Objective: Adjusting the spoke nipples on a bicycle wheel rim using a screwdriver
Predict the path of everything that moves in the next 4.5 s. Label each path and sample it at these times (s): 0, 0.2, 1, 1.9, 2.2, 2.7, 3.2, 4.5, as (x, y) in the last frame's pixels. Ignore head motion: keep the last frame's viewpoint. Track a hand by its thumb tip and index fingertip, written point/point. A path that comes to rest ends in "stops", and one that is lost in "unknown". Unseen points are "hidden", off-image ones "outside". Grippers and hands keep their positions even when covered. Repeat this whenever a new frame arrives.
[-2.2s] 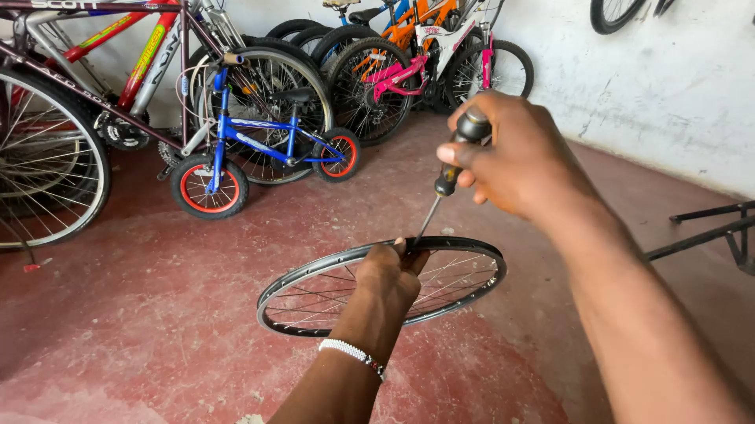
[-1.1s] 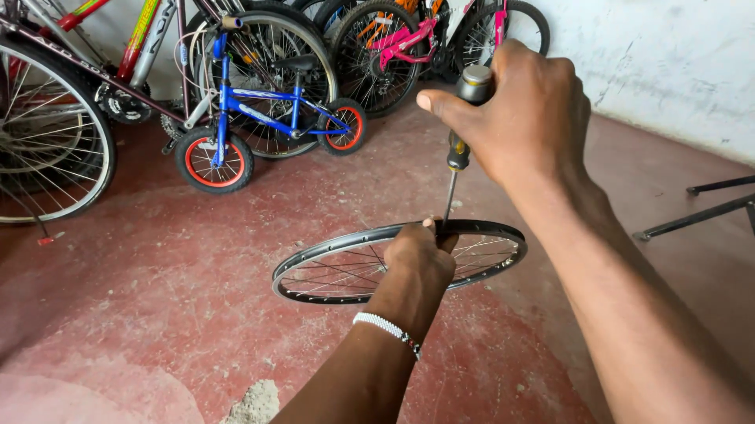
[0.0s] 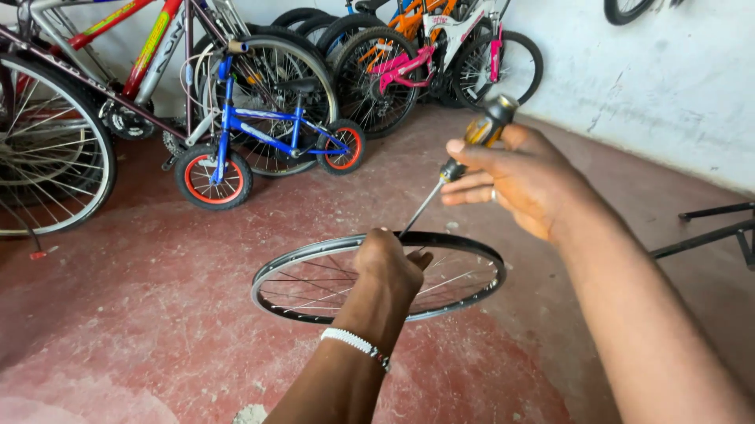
black and yellow screwdriver: (454, 168) (464, 165) (472, 175) (444, 176) (441, 165) (434, 157) (442, 161) (446, 171)
left hand: (381, 235)/(388, 231) (374, 236)/(367, 232) (364, 231)/(365, 227) (357, 222)/(372, 222) (363, 219)/(375, 235) (372, 223)/(389, 224) stops
right hand: (457, 150)/(462, 149) (475, 141)/(478, 145) (490, 158)/(479, 154) (455, 172)/(441, 158) (420, 171)/(451, 148) (434, 114)/(460, 59) (460, 101)/(476, 65) (444, 134)/(471, 125)

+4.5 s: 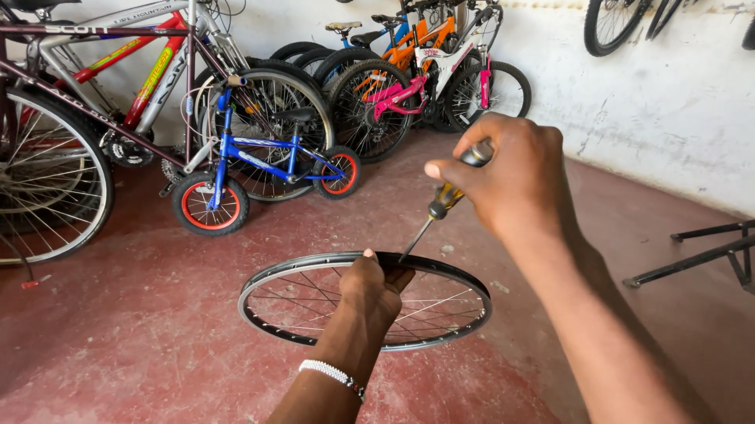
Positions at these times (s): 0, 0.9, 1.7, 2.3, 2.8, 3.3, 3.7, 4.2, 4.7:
bicycle wheel without tire: (365, 302) (368, 301) (366, 301) (362, 299) (358, 299) (349, 293) stops
black and yellow screwdriver: (440, 205) (430, 217) (432, 215) (425, 207) (431, 199) (423, 199) (437, 209) (432, 213) (423, 219)
left hand: (367, 252)/(382, 252) (365, 253)/(377, 264) (363, 253)/(374, 264) (359, 251)/(370, 263) (362, 253)/(374, 261) (329, 242)/(348, 267) (311, 256)/(351, 250) (313, 257)/(350, 253) (323, 255)/(358, 254)
right hand: (437, 170)/(462, 161) (423, 170)/(478, 189) (433, 169)/(481, 188) (437, 177)/(453, 172) (431, 157)/(465, 180) (435, 173)/(455, 164) (457, 182)/(474, 178) (450, 188)/(465, 174) (425, 204)/(441, 185)

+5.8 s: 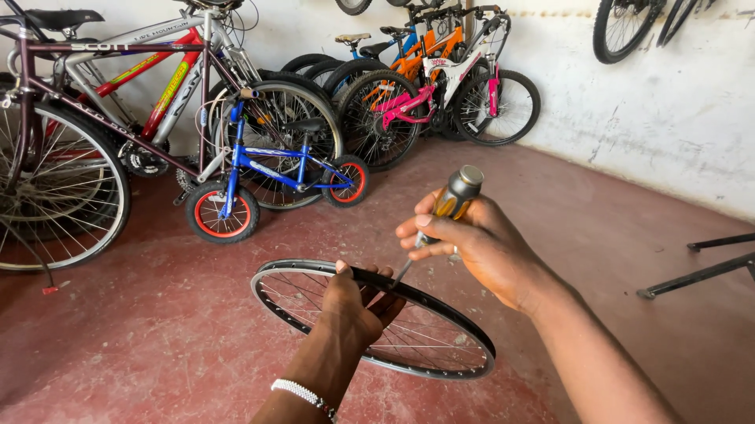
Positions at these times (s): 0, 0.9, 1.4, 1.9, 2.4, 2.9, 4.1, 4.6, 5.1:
bicycle wheel without tire: (373, 319) (375, 321) (378, 326) (387, 331) stops
black and yellow screwdriver: (431, 231) (431, 231) (426, 239) (422, 242) (423, 236) (425, 232) (425, 230) (421, 234) (414, 234)
right hand: (418, 219)/(420, 214) (440, 238)/(415, 229) (441, 246)/(416, 235) (428, 246)/(406, 240) (431, 238)/(412, 226) (434, 234)/(414, 222) (438, 232)/(416, 219) (432, 235)/(417, 202) (421, 243)/(408, 218)

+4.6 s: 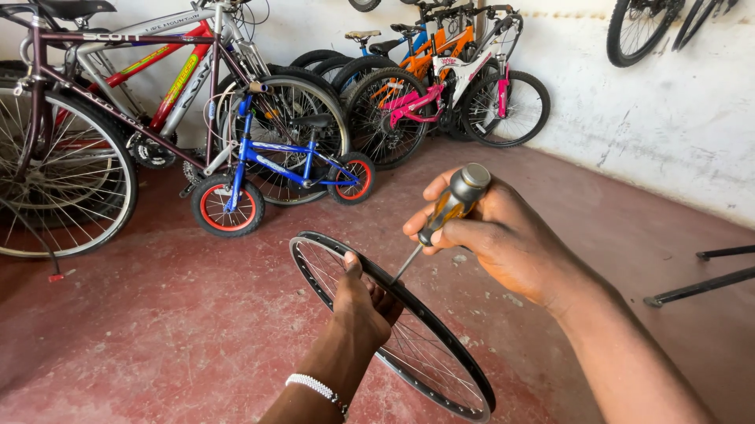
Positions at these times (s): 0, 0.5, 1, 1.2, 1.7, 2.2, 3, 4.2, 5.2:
bicycle wheel without tire: (393, 326) (392, 326) (392, 321) (391, 321) (392, 318) (390, 314) (390, 313) (389, 312) (383, 311)
black and yellow screwdriver: (432, 231) (425, 231) (427, 223) (429, 218) (439, 216) (440, 209) (442, 211) (435, 217) (457, 223)
left hand: (345, 252)/(373, 271) (347, 251)/(377, 271) (348, 252)/(382, 272) (351, 253)/(386, 268) (354, 250)/(388, 265) (350, 252)/(384, 263) (360, 256)/(397, 259) (361, 260)/(390, 262) (347, 261)/(381, 261)
right hand: (444, 232)/(429, 198) (432, 241)/(419, 214) (405, 233)/(441, 152) (414, 228)/(453, 122) (428, 188)/(448, 139) (434, 181)/(461, 122) (438, 183)/(455, 145) (430, 188)/(460, 168) (460, 171)/(509, 194)

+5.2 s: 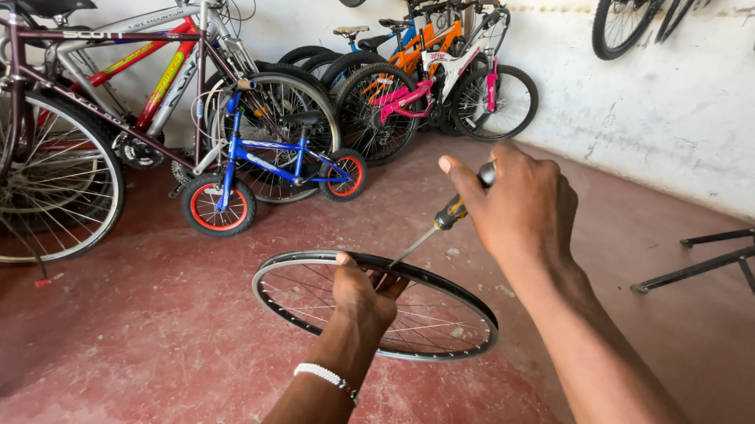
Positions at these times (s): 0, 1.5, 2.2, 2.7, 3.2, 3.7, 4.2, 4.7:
bicycle wheel without tire: (375, 306) (380, 305) (385, 299) (389, 311) (392, 313) (384, 314) (381, 315) (371, 305)
black and yellow screwdriver: (447, 217) (436, 219) (429, 233) (438, 220) (445, 223) (463, 216) (459, 217) (417, 204)
left hand: (338, 257)/(372, 256) (346, 254)/(378, 254) (362, 274)/(379, 279) (366, 263)/(381, 265) (372, 263)/(387, 265) (358, 249)/(363, 258) (356, 248)/(358, 260) (355, 242)/(363, 256)
right hand: (449, 165)/(497, 187) (452, 220)/(437, 187) (428, 219)/(448, 195) (439, 223)/(435, 189) (450, 227)/(447, 193) (474, 208)/(474, 173) (464, 221)/(462, 180) (409, 201)/(417, 162)

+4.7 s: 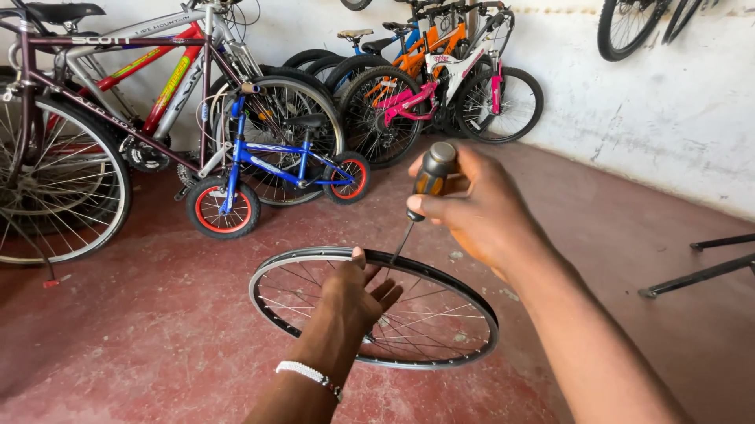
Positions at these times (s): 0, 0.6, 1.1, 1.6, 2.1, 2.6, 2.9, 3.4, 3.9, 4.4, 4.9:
black and yellow screwdriver: (418, 208) (427, 208) (426, 209) (415, 217) (419, 207) (432, 206) (438, 207) (435, 206) (430, 209) (447, 207) (433, 207)
left hand: (358, 246)/(367, 260) (358, 256)/(363, 266) (360, 257)/(363, 257) (362, 259)/(380, 260) (369, 258)/(385, 260) (369, 255)/(385, 258) (372, 257)/(387, 260) (367, 256)/(384, 260) stops
right hand: (410, 206)/(418, 167) (422, 193)/(424, 161) (422, 197)/(417, 163) (411, 223)/(402, 178) (422, 184)/(414, 122) (439, 175)/(453, 110) (429, 167)/(457, 108) (430, 165)/(448, 115) (426, 177)/(452, 120) (470, 179)/(477, 126) (432, 170)/(432, 141)

